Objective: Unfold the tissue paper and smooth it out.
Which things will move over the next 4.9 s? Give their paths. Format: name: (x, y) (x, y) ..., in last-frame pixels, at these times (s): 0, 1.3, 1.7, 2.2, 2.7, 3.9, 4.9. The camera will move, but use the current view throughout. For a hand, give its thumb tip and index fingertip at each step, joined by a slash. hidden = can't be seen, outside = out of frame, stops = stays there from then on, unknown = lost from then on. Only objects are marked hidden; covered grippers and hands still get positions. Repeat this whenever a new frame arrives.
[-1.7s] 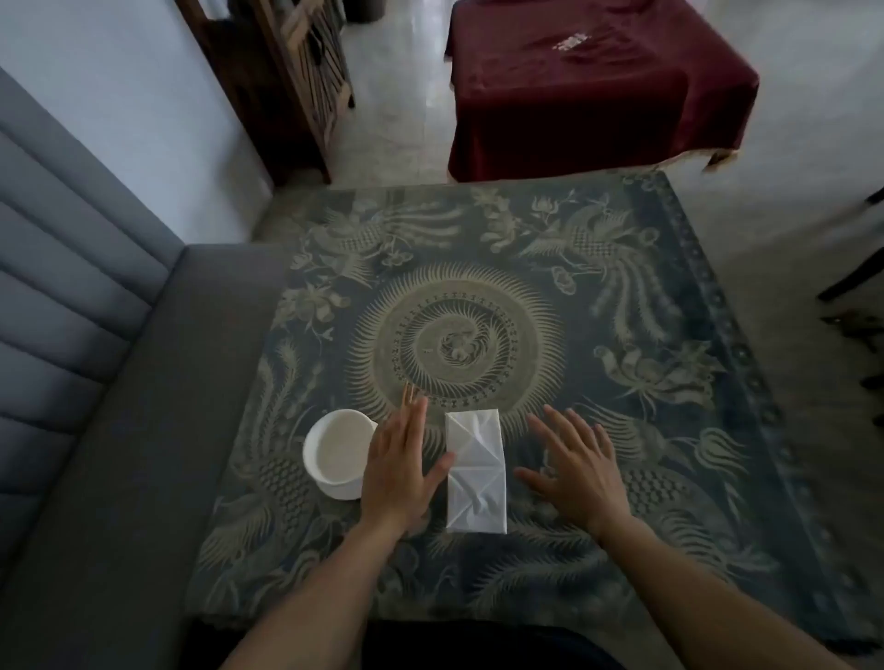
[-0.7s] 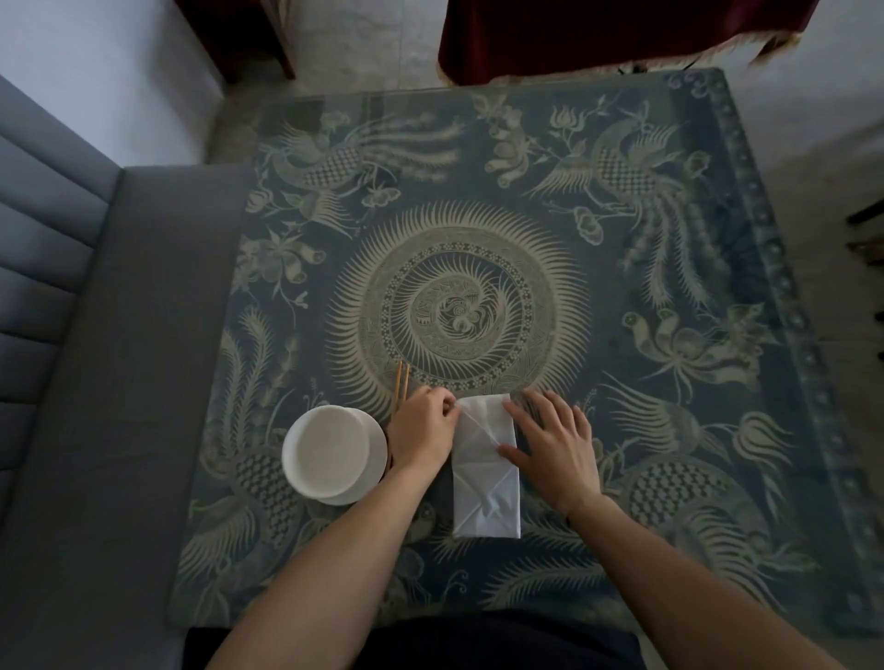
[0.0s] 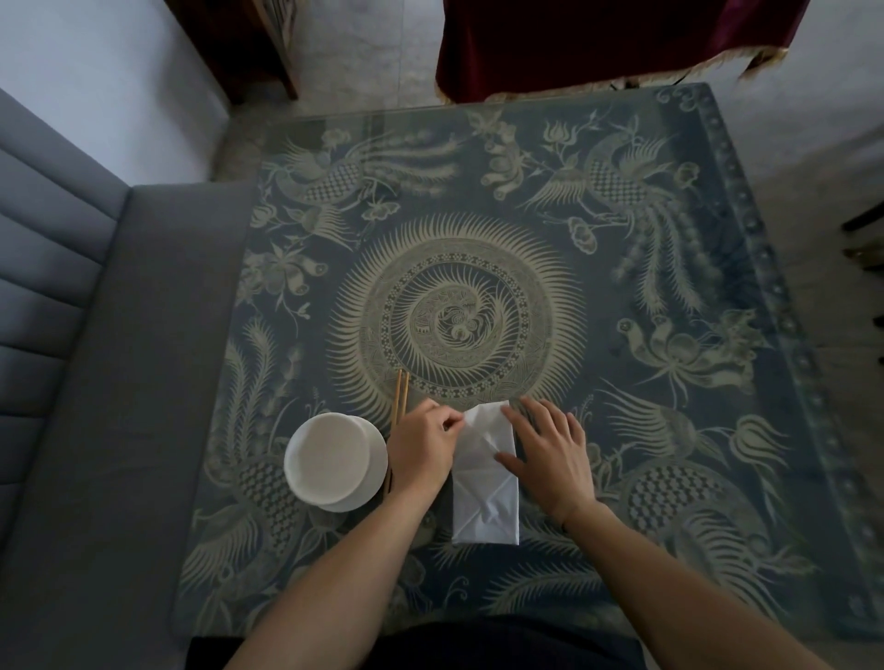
white tissue paper: (485, 474) (486, 475) (492, 469) (519, 467) stops
left hand: (463, 421)/(461, 423) (460, 419)/(462, 415) (458, 414)/(457, 414) (461, 401)/(458, 402) (511, 477)/(500, 418) (510, 452)/(506, 410) (507, 469)/(482, 410)
right hand: (498, 456)/(510, 405) (503, 418)/(496, 410) (546, 423)/(534, 425) (577, 411)/(549, 409) (510, 486)/(525, 421) (529, 453)/(533, 415) (526, 457)/(553, 403)

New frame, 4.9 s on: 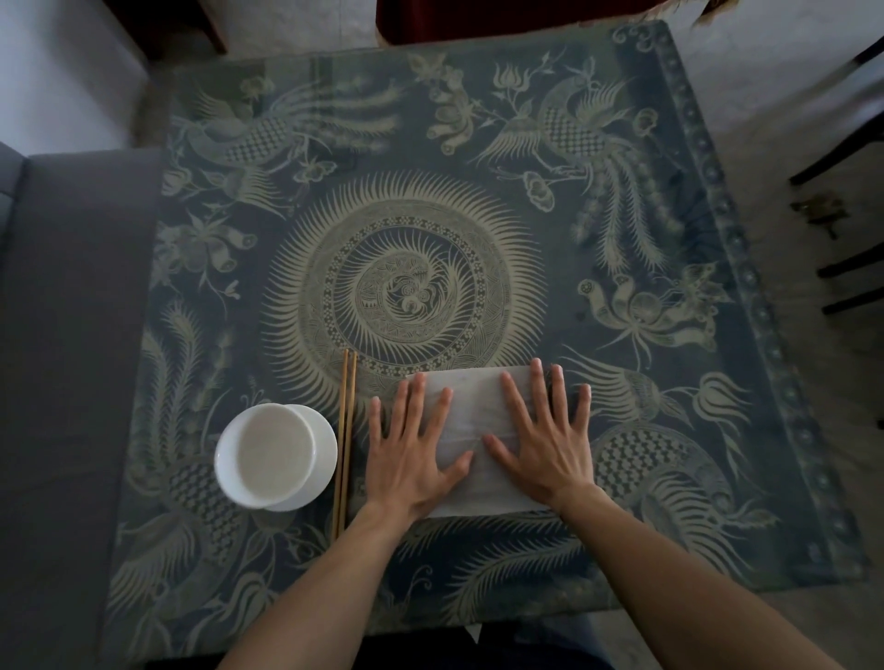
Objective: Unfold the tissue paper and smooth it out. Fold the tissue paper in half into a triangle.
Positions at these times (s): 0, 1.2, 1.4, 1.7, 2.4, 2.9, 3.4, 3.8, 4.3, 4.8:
white tissue paper: (477, 441) (477, 441) (477, 440) (475, 440) (480, 450) (491, 446) (528, 443) (515, 445) (508, 451) (502, 468)
left hand: (468, 449)/(438, 387) (409, 376)/(404, 368) (408, 370)/(405, 371) (411, 372)/(409, 378) (456, 416)/(455, 420) (482, 441)/(483, 443) (523, 460)/(517, 463) (539, 477)/(534, 483) (551, 497)/(546, 492) (438, 481)/(429, 461)
right hand: (487, 434)/(513, 374) (517, 527)/(511, 469) (519, 533)/(512, 472) (514, 530)/(510, 470) (498, 514)/(490, 457) (487, 504)/(480, 446) (543, 537)/(532, 501) (567, 547)/(555, 507) (568, 548)/(555, 510) (544, 446)/(536, 412)

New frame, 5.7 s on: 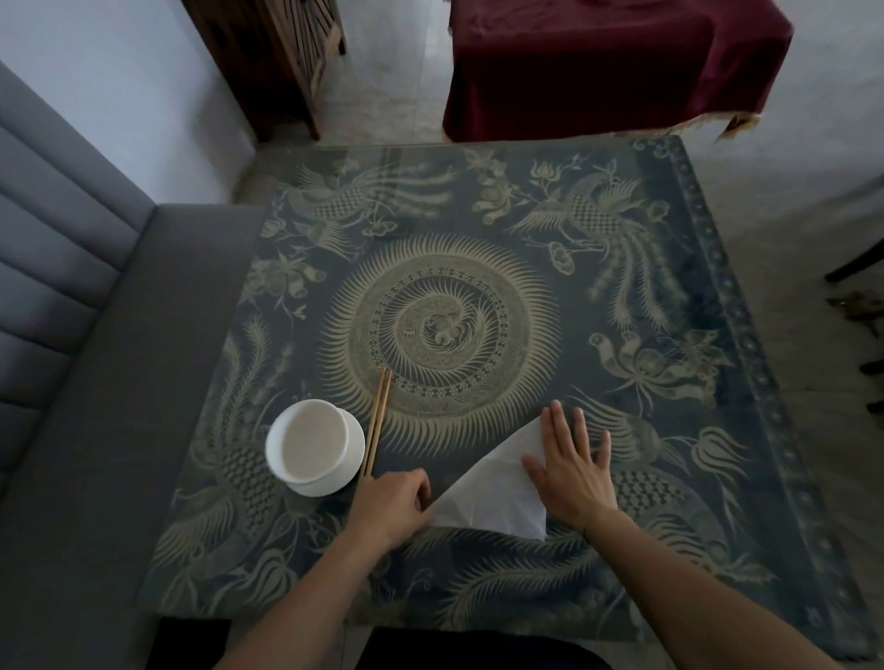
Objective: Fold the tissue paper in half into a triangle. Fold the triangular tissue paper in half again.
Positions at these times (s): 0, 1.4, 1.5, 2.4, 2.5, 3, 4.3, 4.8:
white tissue paper: (500, 493) (505, 489) (499, 477) (504, 488) (504, 487) (493, 489) (517, 475) (521, 466)
left hand: (437, 504)/(430, 491) (491, 543)/(483, 486) (496, 546)/(486, 493) (458, 525)/(453, 473) (470, 493)/(466, 449) (533, 422)/(534, 406) (564, 405)/(563, 401) (553, 395)/(555, 388)
right hand: (527, 451)/(550, 406) (518, 474)/(533, 429) (505, 502)/(514, 455) (522, 521)/(545, 470) (524, 524)/(537, 477) (515, 548)/(516, 502) (523, 530)/(518, 500) (532, 522)/(531, 486)

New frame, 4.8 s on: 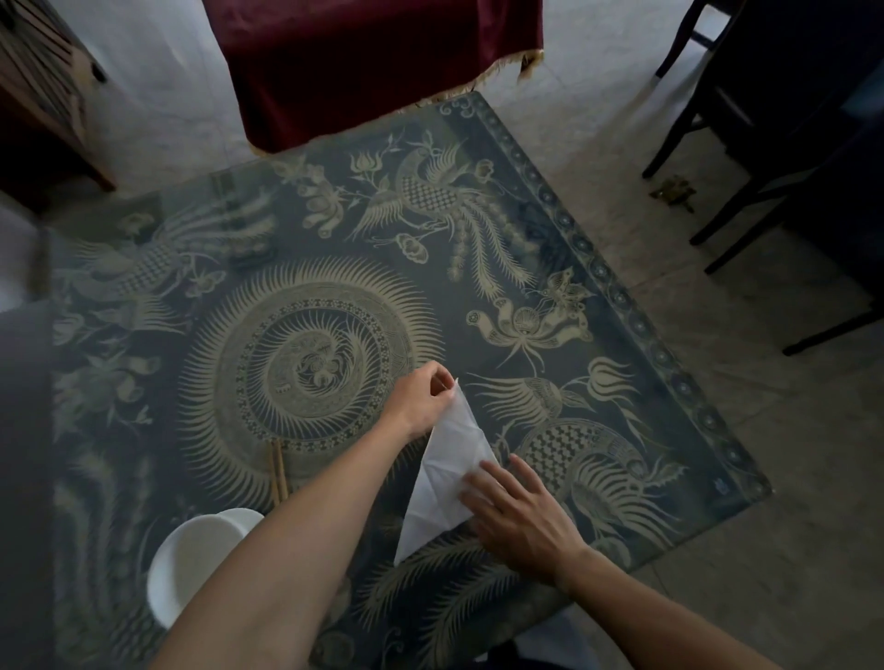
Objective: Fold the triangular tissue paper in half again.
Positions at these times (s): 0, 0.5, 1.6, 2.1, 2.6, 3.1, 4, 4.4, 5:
white tissue paper: (447, 478) (442, 477) (444, 497) (438, 496) (436, 501) (434, 497) (454, 493) (458, 489) (432, 492)
left hand: (452, 393)/(451, 386) (441, 413)/(444, 405) (407, 539)/(414, 524) (436, 559)/(428, 494) (414, 606)/(405, 543) (426, 589)/(418, 532) (455, 516)/(434, 465) (456, 519)/(433, 466) (444, 569)/(422, 513)
right hand: (476, 528)/(464, 491) (472, 527)/(463, 490) (506, 545)/(490, 516) (459, 529)/(456, 472) (458, 536)/(461, 472) (456, 537)/(454, 474) (463, 533)/(471, 474) (491, 522)/(499, 466) (449, 538)/(441, 480)

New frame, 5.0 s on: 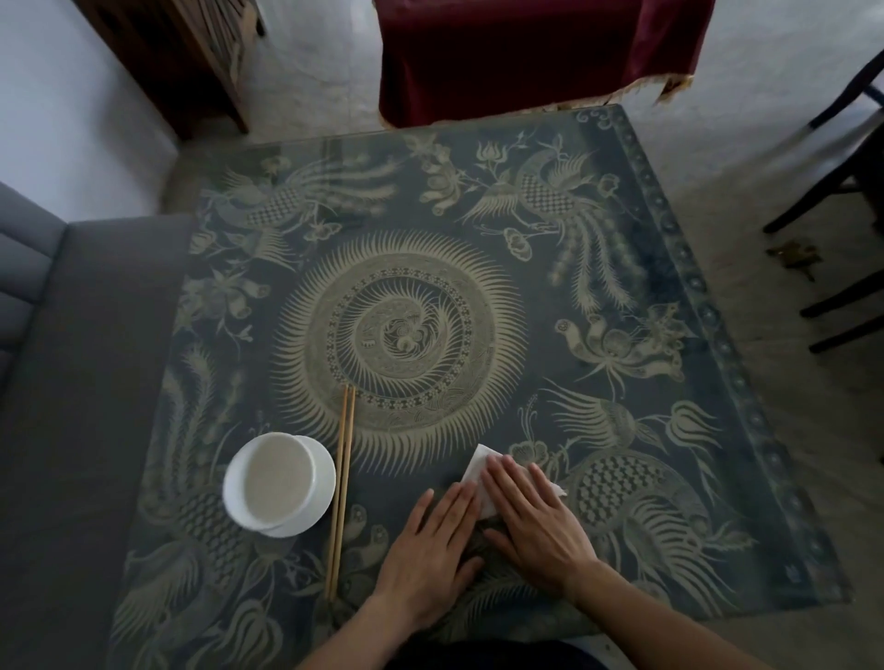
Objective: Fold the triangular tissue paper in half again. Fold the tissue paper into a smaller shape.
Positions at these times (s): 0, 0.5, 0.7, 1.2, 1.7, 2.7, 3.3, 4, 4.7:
white tissue paper: (482, 479) (479, 490) (482, 489) (494, 494) (509, 486) (493, 496) (491, 494) (457, 470) (463, 483)
left hand: (476, 555)/(468, 496) (440, 596)/(443, 534) (447, 567)/(452, 512) (499, 510)/(488, 454) (497, 510)/(485, 455) (506, 449)/(520, 435) (487, 456)/(495, 442) (433, 452)/(429, 452) (423, 481)/(427, 469)
right hand: (489, 527)/(493, 470) (487, 528)/(493, 470) (491, 524)/(498, 464) (498, 519)/(507, 463) (545, 534)/(555, 480) (533, 483)/(546, 477) (528, 461)/(531, 456) (468, 462)/(482, 444) (482, 466)/(465, 463)

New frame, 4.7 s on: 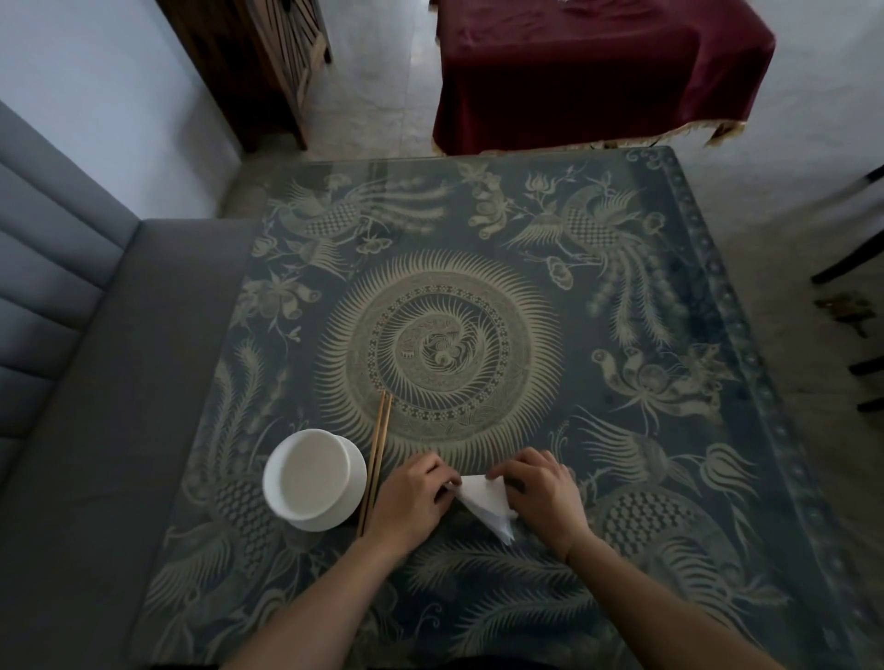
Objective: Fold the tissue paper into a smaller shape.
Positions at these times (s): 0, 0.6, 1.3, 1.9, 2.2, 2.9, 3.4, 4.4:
left hand: (450, 493)/(455, 482) (468, 549)/(482, 497) (465, 573)/(469, 499) (459, 541)/(452, 485) (460, 546)/(452, 487) (460, 568)/(458, 500) (458, 575)/(465, 506) (467, 562)/(478, 496)
right hand: (509, 486)/(493, 480) (494, 521)/(491, 477) (496, 584)/(494, 517) (464, 526)/(473, 478) (479, 532)/(492, 478) (483, 589)/(483, 518) (498, 601)/(494, 530) (485, 524)/(490, 469)

